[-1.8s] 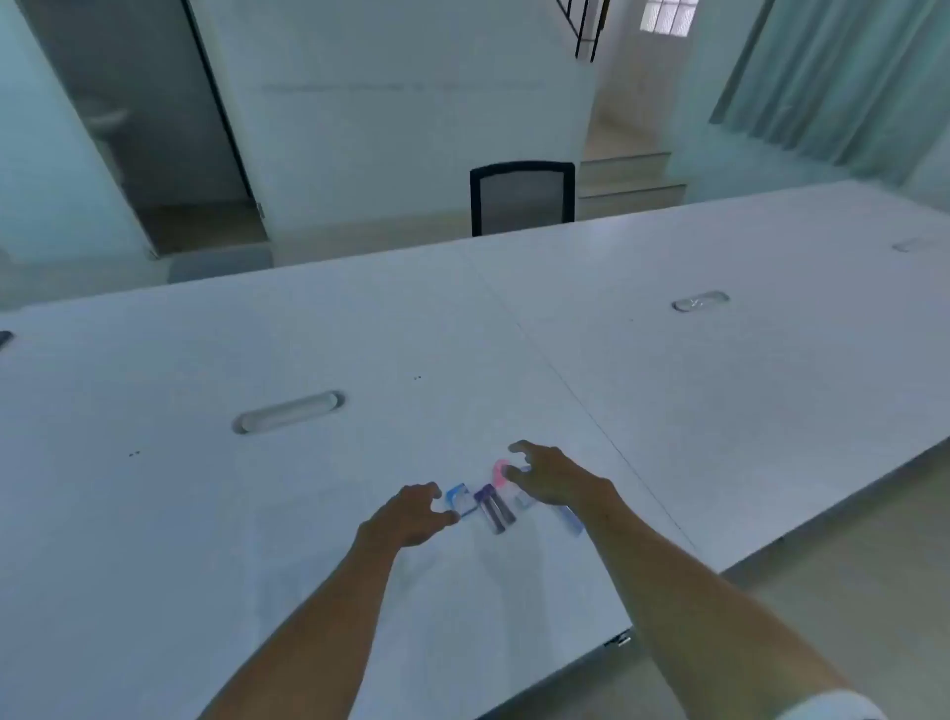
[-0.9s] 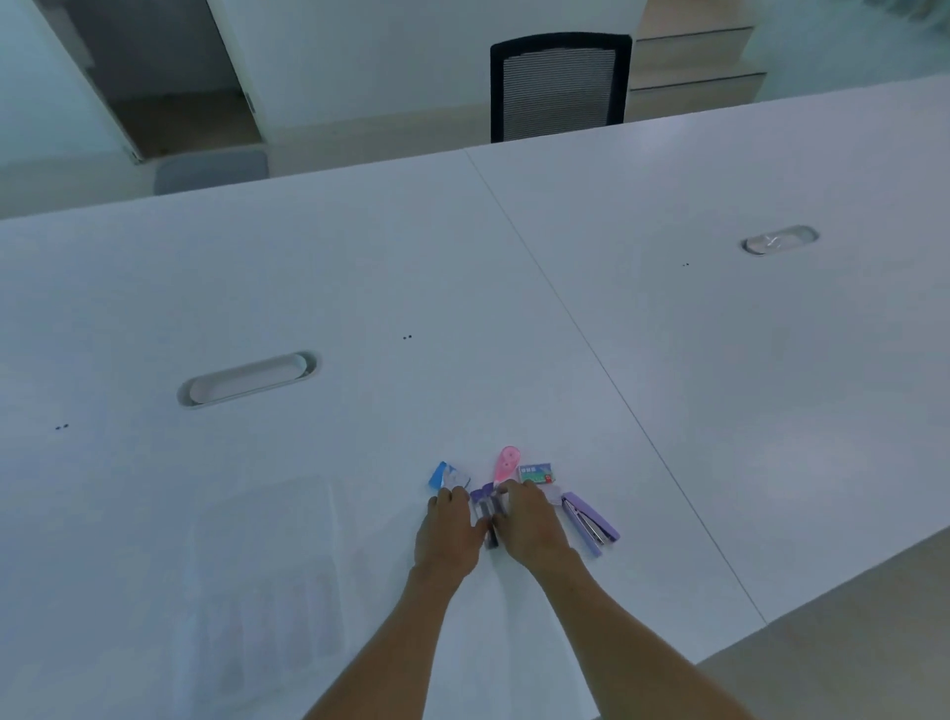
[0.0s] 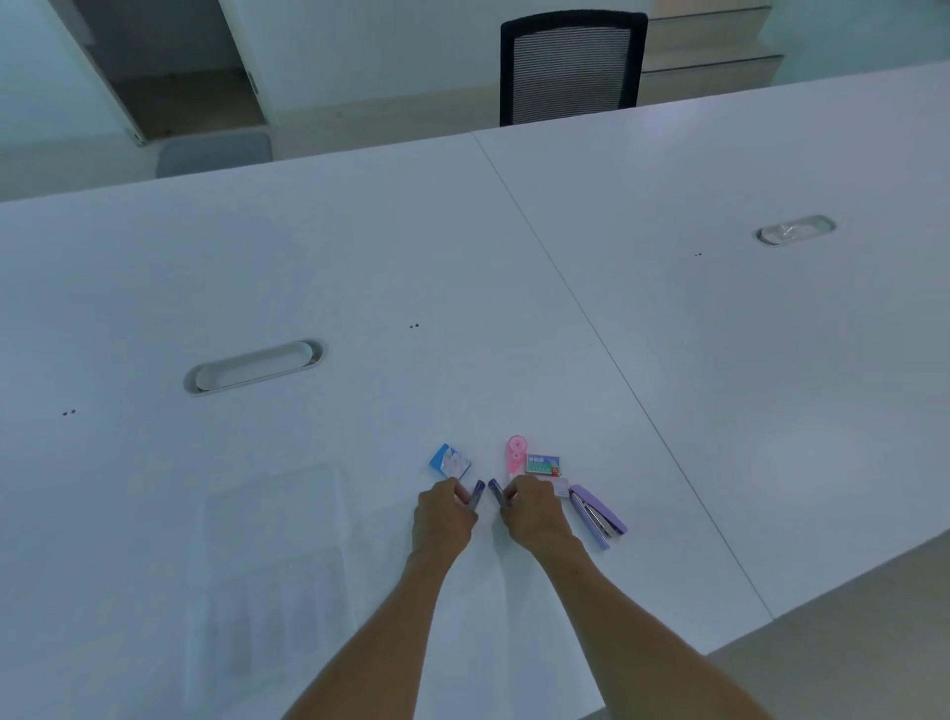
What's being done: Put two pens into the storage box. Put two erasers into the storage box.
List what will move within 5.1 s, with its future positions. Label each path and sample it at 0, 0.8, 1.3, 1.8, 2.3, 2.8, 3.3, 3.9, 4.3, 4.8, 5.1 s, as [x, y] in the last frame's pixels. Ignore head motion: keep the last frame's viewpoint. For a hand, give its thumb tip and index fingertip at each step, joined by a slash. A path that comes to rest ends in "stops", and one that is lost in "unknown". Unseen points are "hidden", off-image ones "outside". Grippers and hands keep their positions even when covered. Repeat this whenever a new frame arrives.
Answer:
purple-capped pen: [475, 496] [338, 492] [220, 603] [201, 655] [210, 655] stops
purple-capped pen: [499, 494] [402, 476] [290, 552] [262, 611] [240, 617] [200, 652] [212, 662] [221, 649] stops
left hand: [480, 502]/[466, 500] [327, 510]/[332, 506] [194, 622]/[209, 619] [181, 650]/[171, 664] [178, 671]/[162, 648] [183, 670]/[184, 662] [187, 674]/[191, 661] [226, 601]/[204, 542] [327, 549]/[315, 495] [501, 488]/[494, 448] [545, 473]/[540, 440]
right hand: [507, 501]/[507, 500] [395, 462]/[396, 469] [286, 545]/[283, 545] [260, 606]/[251, 608] [237, 614]/[231, 612] [197, 655]/[181, 654] [192, 643]/[197, 639] [234, 603]/[275, 525] [377, 540]/[407, 476] [547, 516]/[545, 488] [557, 499]/[557, 481]

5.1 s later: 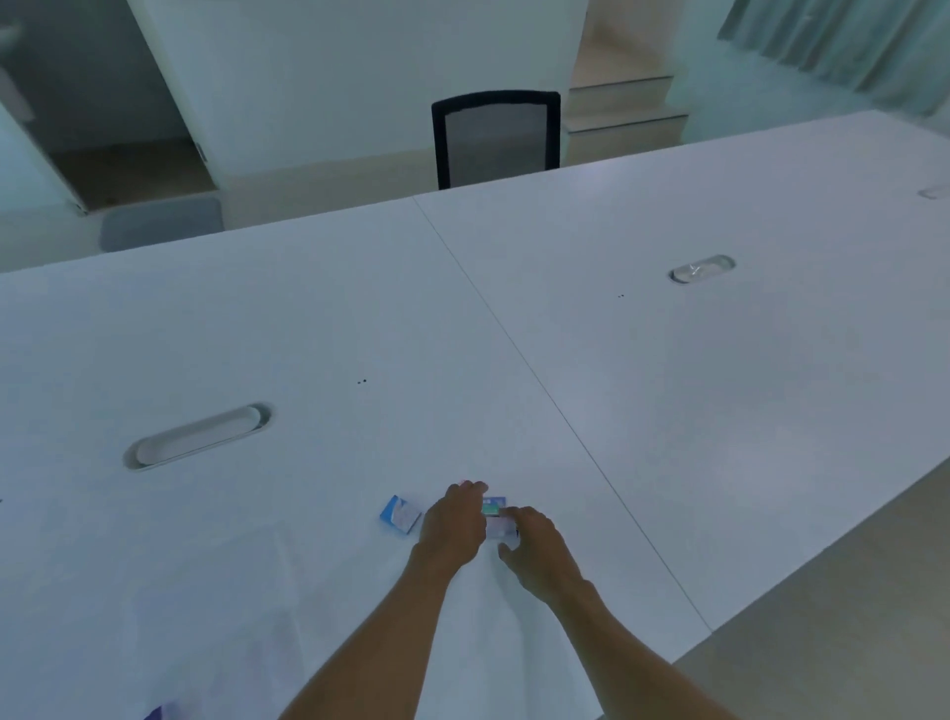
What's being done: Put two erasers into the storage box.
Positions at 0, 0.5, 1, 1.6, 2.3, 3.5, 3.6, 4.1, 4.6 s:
eraser in green sleeve: [494, 506] [489, 494] [474, 494] [444, 496] [330, 524] outside stops
white eraser: [502, 528] [507, 516] [494, 511] [494, 490] [388, 511] [230, 667] [228, 665] [199, 676] [178, 692]
left hand: [489, 514]/[483, 483] [486, 498]/[482, 485] [471, 495]/[468, 485] [444, 499]/[441, 495] [316, 534]/[311, 530] outside outside outside/[119, 715] outside
right hand: [504, 539]/[504, 521] [498, 514]/[495, 505] [500, 510]/[498, 506] [499, 491]/[496, 502] [393, 516]/[391, 493] [227, 675]/[216, 654] [224, 674]/[214, 652] [193, 677]/[185, 662] [170, 685]/[160, 677]

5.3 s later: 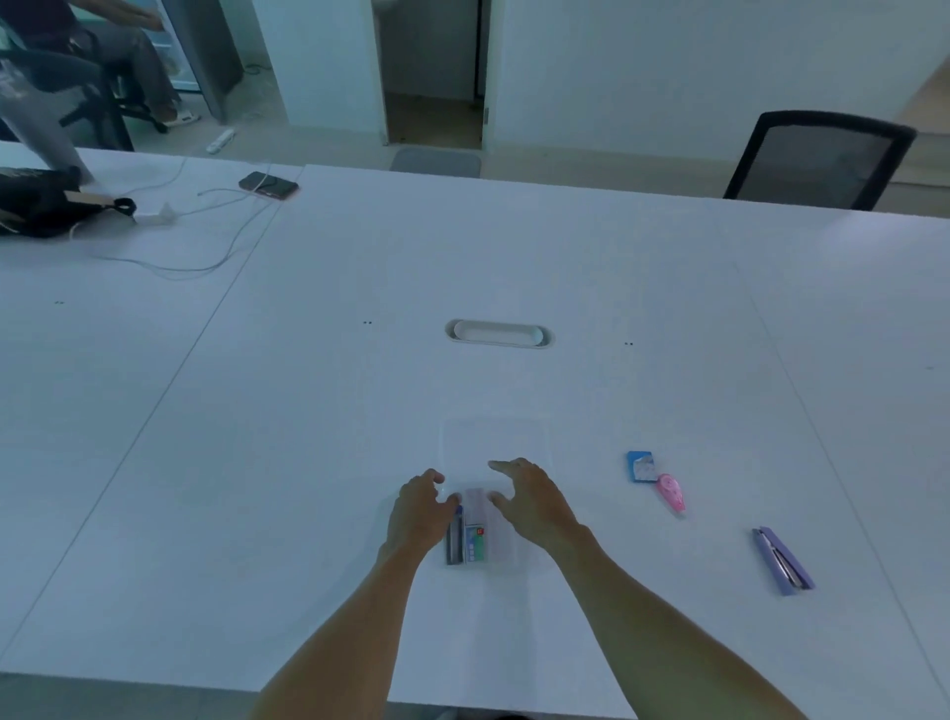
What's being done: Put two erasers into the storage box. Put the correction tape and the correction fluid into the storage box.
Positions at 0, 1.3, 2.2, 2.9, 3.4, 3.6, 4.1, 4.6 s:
blue and white correction fluid pack: [641, 466] [656, 458] [628, 457] [513, 492] [506, 521] [506, 517] [617, 520] [617, 520]
pink correction tape: [671, 493] [671, 482] [678, 475] [562, 488] [542, 512] [540, 515] [533, 513] [532, 525]
left hand: [459, 491]/[442, 480] [658, 471]/[646, 448] [627, 452]/[614, 452] [512, 493]/[497, 490] [513, 520]/[495, 517] [501, 515]/[493, 510] [482, 500]/[476, 493] [451, 517]/[445, 512]
right hand: [489, 491]/[491, 459] [683, 490]/[674, 486] [674, 485]/[676, 461] [556, 475]/[555, 473] [536, 503]/[533, 495] [535, 507]/[534, 498] [532, 505]/[527, 496] [534, 508]/[529, 505]

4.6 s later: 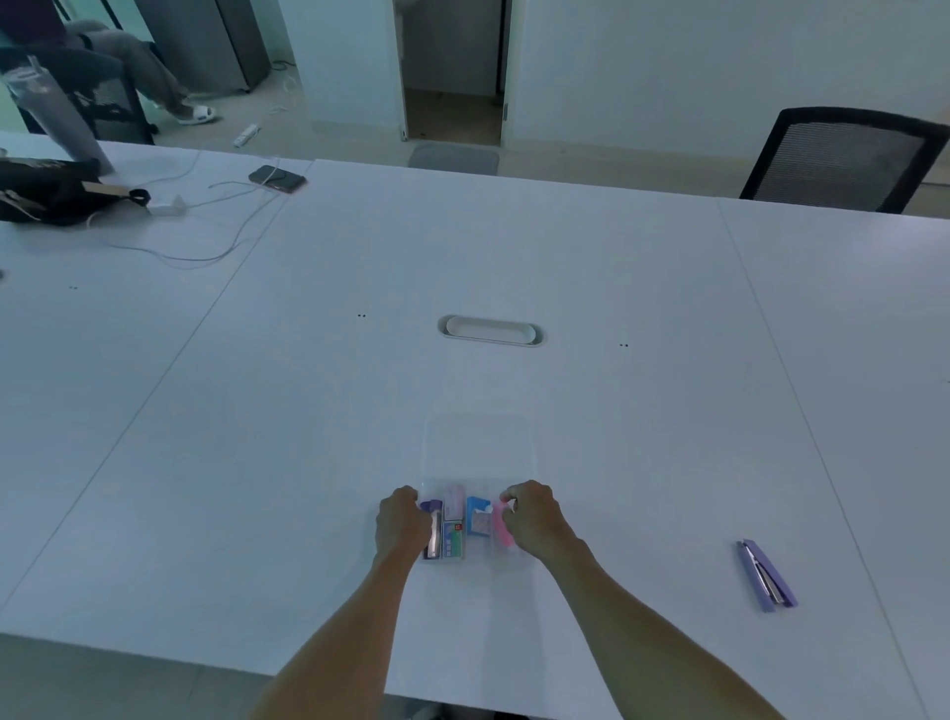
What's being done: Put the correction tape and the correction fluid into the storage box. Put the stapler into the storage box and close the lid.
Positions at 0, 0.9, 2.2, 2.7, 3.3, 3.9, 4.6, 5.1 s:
pink correction tape: [503, 524] [622, 535] stops
purple stapler: [766, 574] [766, 574] [665, 530] [659, 546] [669, 520] stops
clear plastic storage box with lid: [479, 491] [479, 491] [479, 491] [479, 491] [479, 491] [479, 491] [590, 481] [586, 509]
left hand: [424, 511]/[419, 506] [502, 507]/[495, 489] [523, 508]/[529, 516] [521, 508]/[528, 512] [530, 510]/[523, 498] [546, 447]/[528, 440] [539, 400]/[540, 412] [543, 473]/[549, 469]
right hand: [507, 507]/[504, 503] [654, 523]/[661, 503] [645, 525]/[648, 515] [633, 522]/[630, 512] [649, 520]/[634, 508] [649, 470]/[653, 464] [674, 414]/[653, 432] [634, 506]/[624, 493]

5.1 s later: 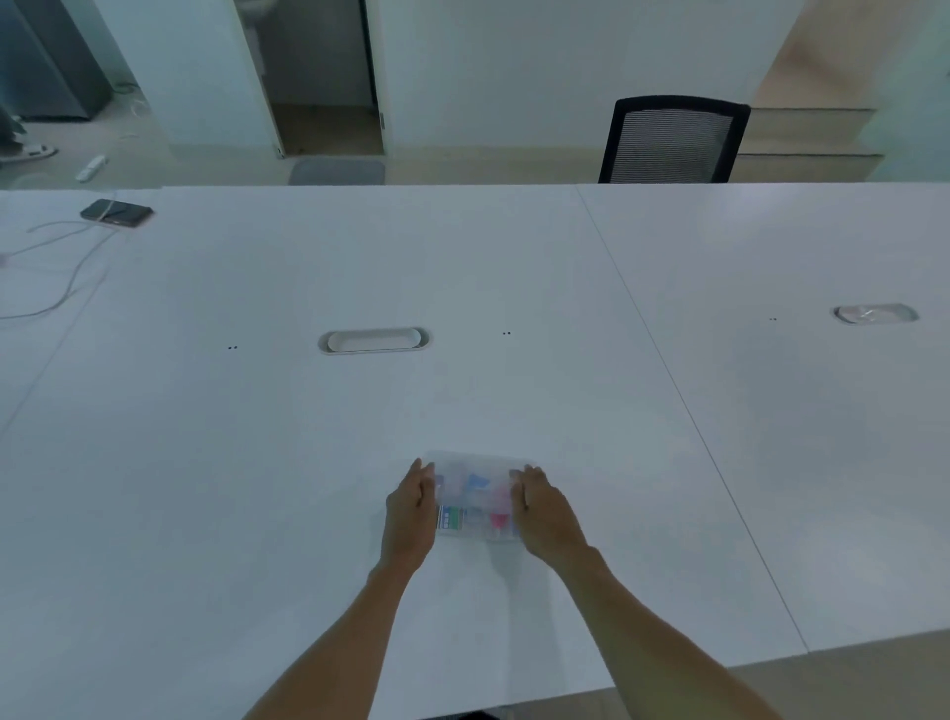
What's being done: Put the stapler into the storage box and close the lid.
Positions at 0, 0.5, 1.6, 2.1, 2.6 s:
eraser in green sleeve: [451, 518] [451, 518] [451, 518] [444, 487] [433, 434]
white eraser: [457, 491] [457, 491] [457, 491] [445, 459] [432, 412]
blue and white correction fluid pack: [477, 488] [477, 488] [477, 488] [466, 466] [452, 416]
pink correction tape: [500, 509] [500, 509] [500, 509] [487, 480] [473, 427]
purple stapler: [526, 491] [526, 491] [526, 491] [504, 441] [485, 397]
clear plastic storage box with lid: [477, 497] [478, 506] [477, 504] [465, 480] [453, 426]
left hand: [426, 472]/[435, 467] [432, 517]/[436, 483] [440, 527]/[438, 490] [449, 510]/[425, 467] [432, 453]/[410, 421]
right hand: [519, 483]/[513, 474] [519, 529]/[530, 490] [505, 532]/[525, 490] [484, 510]/[503, 468] [479, 448]/[486, 412]

